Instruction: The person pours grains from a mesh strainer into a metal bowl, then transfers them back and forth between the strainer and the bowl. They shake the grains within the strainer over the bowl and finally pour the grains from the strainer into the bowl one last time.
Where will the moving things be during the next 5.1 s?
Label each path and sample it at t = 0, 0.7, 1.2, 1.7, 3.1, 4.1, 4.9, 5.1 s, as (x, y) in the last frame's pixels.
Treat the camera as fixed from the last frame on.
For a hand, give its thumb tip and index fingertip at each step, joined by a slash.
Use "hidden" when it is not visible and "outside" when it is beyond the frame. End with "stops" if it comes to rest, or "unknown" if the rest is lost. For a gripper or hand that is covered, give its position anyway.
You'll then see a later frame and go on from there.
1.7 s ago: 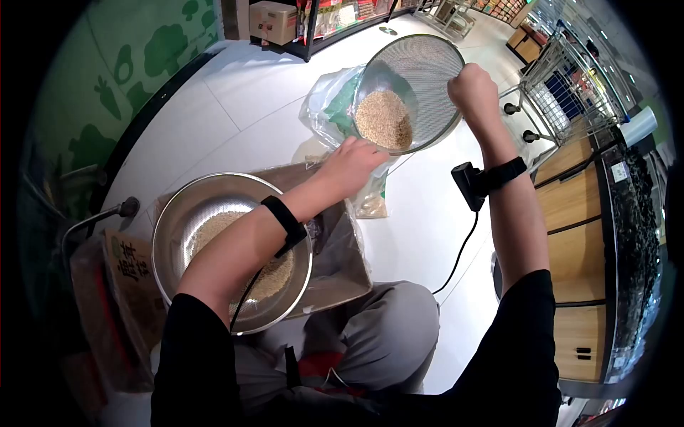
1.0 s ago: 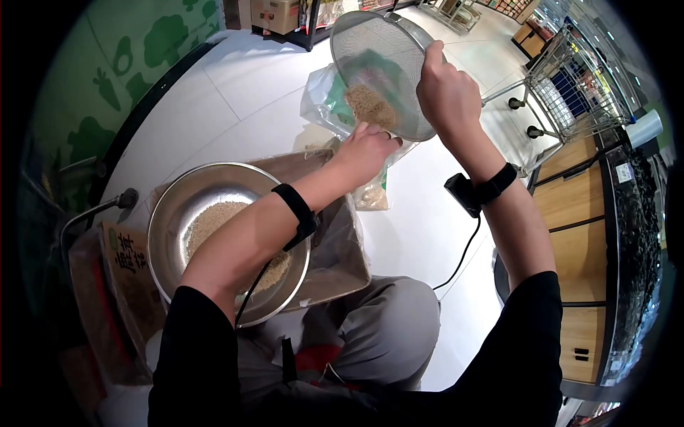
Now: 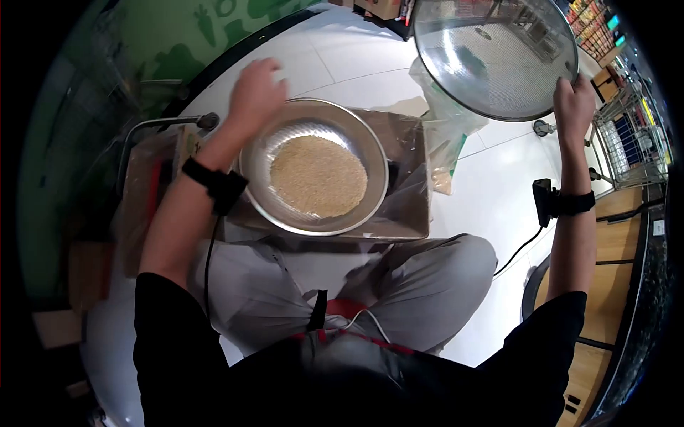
metal mesh strainer: (495, 53) (356, 113) (355, 118) (367, 144) (354, 137) (335, 179) (338, 161) (336, 161)
large stainless steel bowl: (313, 167) (308, 166) (309, 148) (310, 153) (316, 163) stops
left hand: (285, 75)/(276, 66) (255, 175)/(261, 170) (255, 154)/(259, 151) (262, 157)/(267, 153) (263, 163)/(253, 165) (245, 141)/(232, 146) (263, 152)/(268, 147) (263, 151)/(268, 147)
right hand: (567, 76)/(565, 67) (410, 110)/(393, 81) (402, 121)/(398, 88) (417, 141)/(418, 115) (413, 162)/(413, 157) (409, 176)/(405, 168) (409, 162)/(407, 146) (399, 172)/(400, 141)

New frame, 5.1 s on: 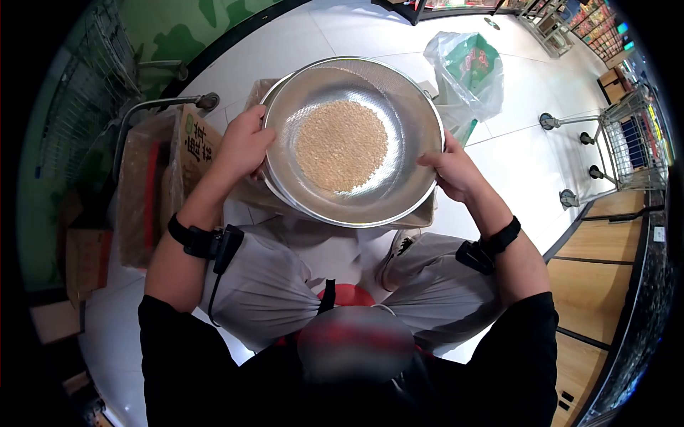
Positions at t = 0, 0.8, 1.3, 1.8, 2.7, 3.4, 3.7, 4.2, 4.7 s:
metal mesh strainer: (354, 142) (378, 104) (342, 147) (381, 124) (342, 164) (359, 153) (349, 164) (331, 150) (349, 158)
left hand: (272, 129)/(277, 125) (254, 91)/(266, 104) (245, 78)/(273, 98) (252, 86)/(272, 116) (245, 93)/(268, 116) (248, 94)/(266, 125) (247, 94)/(263, 122) (269, 108)/(268, 128) (245, 98)/(250, 123)
right hand: (420, 157)/(420, 124) (442, 136)/(440, 109) (426, 152)/(416, 125) (449, 142)/(441, 117) (423, 155)/(411, 134) (438, 150)/(427, 128) (430, 155)/(419, 133) (412, 142)/(404, 123) (424, 151)/(414, 136)

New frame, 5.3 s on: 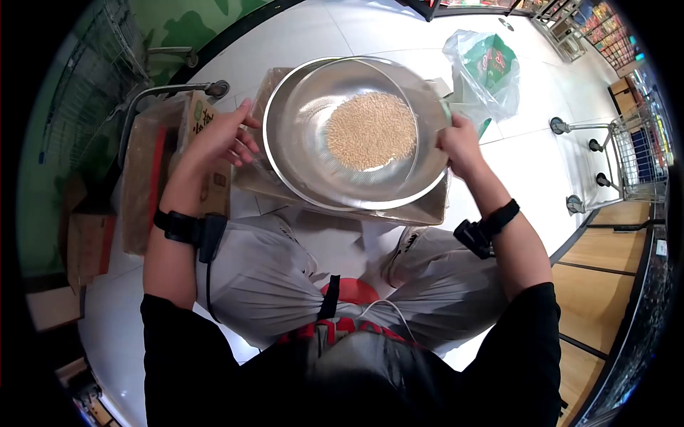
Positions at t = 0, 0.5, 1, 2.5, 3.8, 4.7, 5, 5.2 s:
metal mesh strainer: (366, 132) (352, 159) (384, 158) (374, 170) (398, 147) (399, 130) (415, 144) (379, 136)
left hand: (249, 97)/(259, 125) (250, 95)/(259, 125) (255, 96)/(264, 127) stops
right hand: (443, 135)/(433, 118) (433, 144)/(421, 126) (458, 150)/(445, 132) (448, 148)/(433, 133) (470, 133)/(454, 113) (474, 119)/(459, 103) (482, 128)/(465, 112) (458, 120)/(443, 106)

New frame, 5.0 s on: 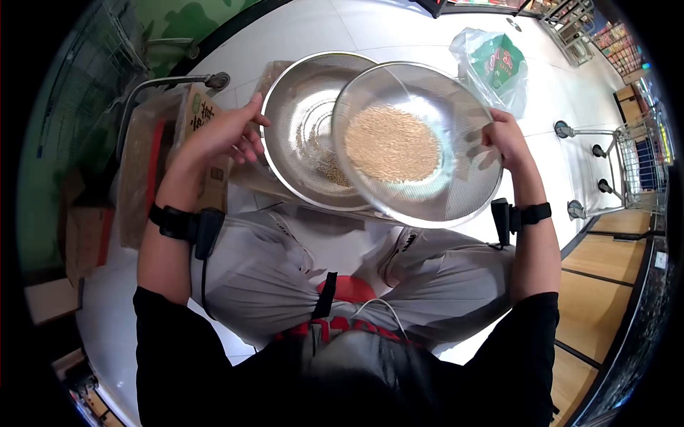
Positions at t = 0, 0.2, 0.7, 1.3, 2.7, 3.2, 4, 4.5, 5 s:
metal mesh strainer: (417, 144) (380, 135) (369, 132) (376, 124) (376, 148) (385, 144) (377, 150) (377, 151) (378, 145)
left hand: (260, 92)/(268, 124) (256, 90)/(264, 121) (297, 118)/(300, 124) (285, 116)/(297, 104) (284, 128)/(289, 129) (291, 133)/(297, 133) (286, 134)/(287, 137) (283, 128)/(283, 131) (278, 128)/(281, 126)
right hand: (487, 132)/(470, 113) (462, 122)/(448, 107) (455, 121)/(441, 102) (471, 116)/(461, 87) (461, 126)/(453, 124) (479, 121)/(471, 121) (466, 133)/(457, 132) (473, 131)/(463, 127) (476, 135)/(467, 134)

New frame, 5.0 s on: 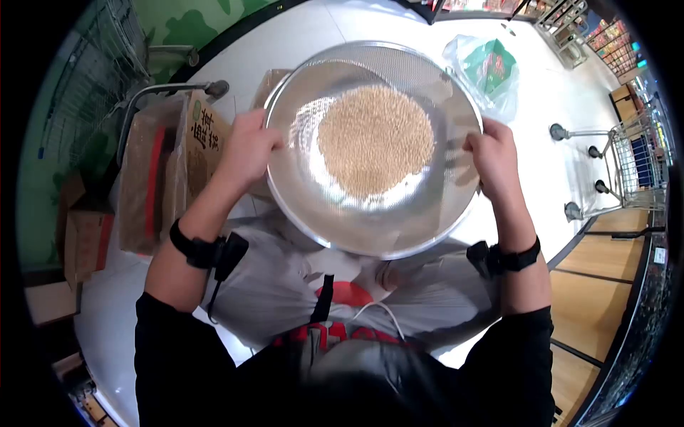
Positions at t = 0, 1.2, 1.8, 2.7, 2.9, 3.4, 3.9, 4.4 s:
left hand: (278, 133)/(280, 132) (284, 136)/(287, 140) (277, 130)/(281, 128) (281, 137)/(284, 135) (281, 133)/(283, 132) (282, 133)/(282, 132) (292, 143)/(293, 144) (290, 138)/(292, 140)

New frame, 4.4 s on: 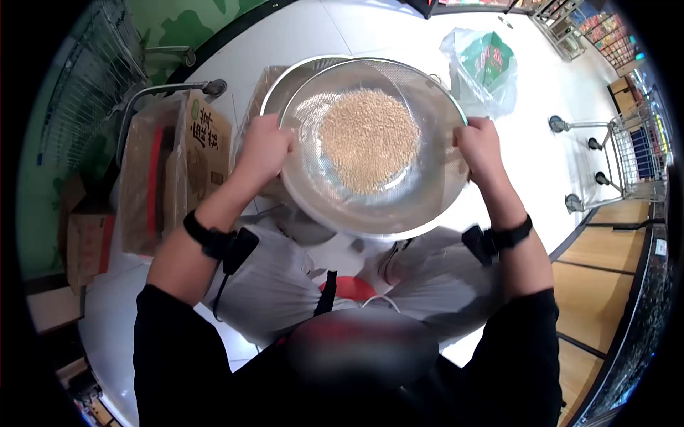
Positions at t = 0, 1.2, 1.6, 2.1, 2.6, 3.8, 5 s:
metal mesh strainer: (373, 147) (375, 139) (371, 146) (376, 136) (380, 126) (387, 122) (365, 156)
left hand: (290, 132)/(291, 134) (285, 125)/(287, 130) (291, 128)/(293, 131) (283, 123)/(285, 124) (289, 111)/(294, 111) (298, 108)/(300, 112) (271, 73)/(292, 93)
right hand: (462, 131)/(457, 133) (466, 127)/(458, 128) (457, 131)/(450, 133) (468, 127)/(460, 128) (471, 123)/(462, 123) (470, 117)/(459, 116) (449, 129)/(443, 128)

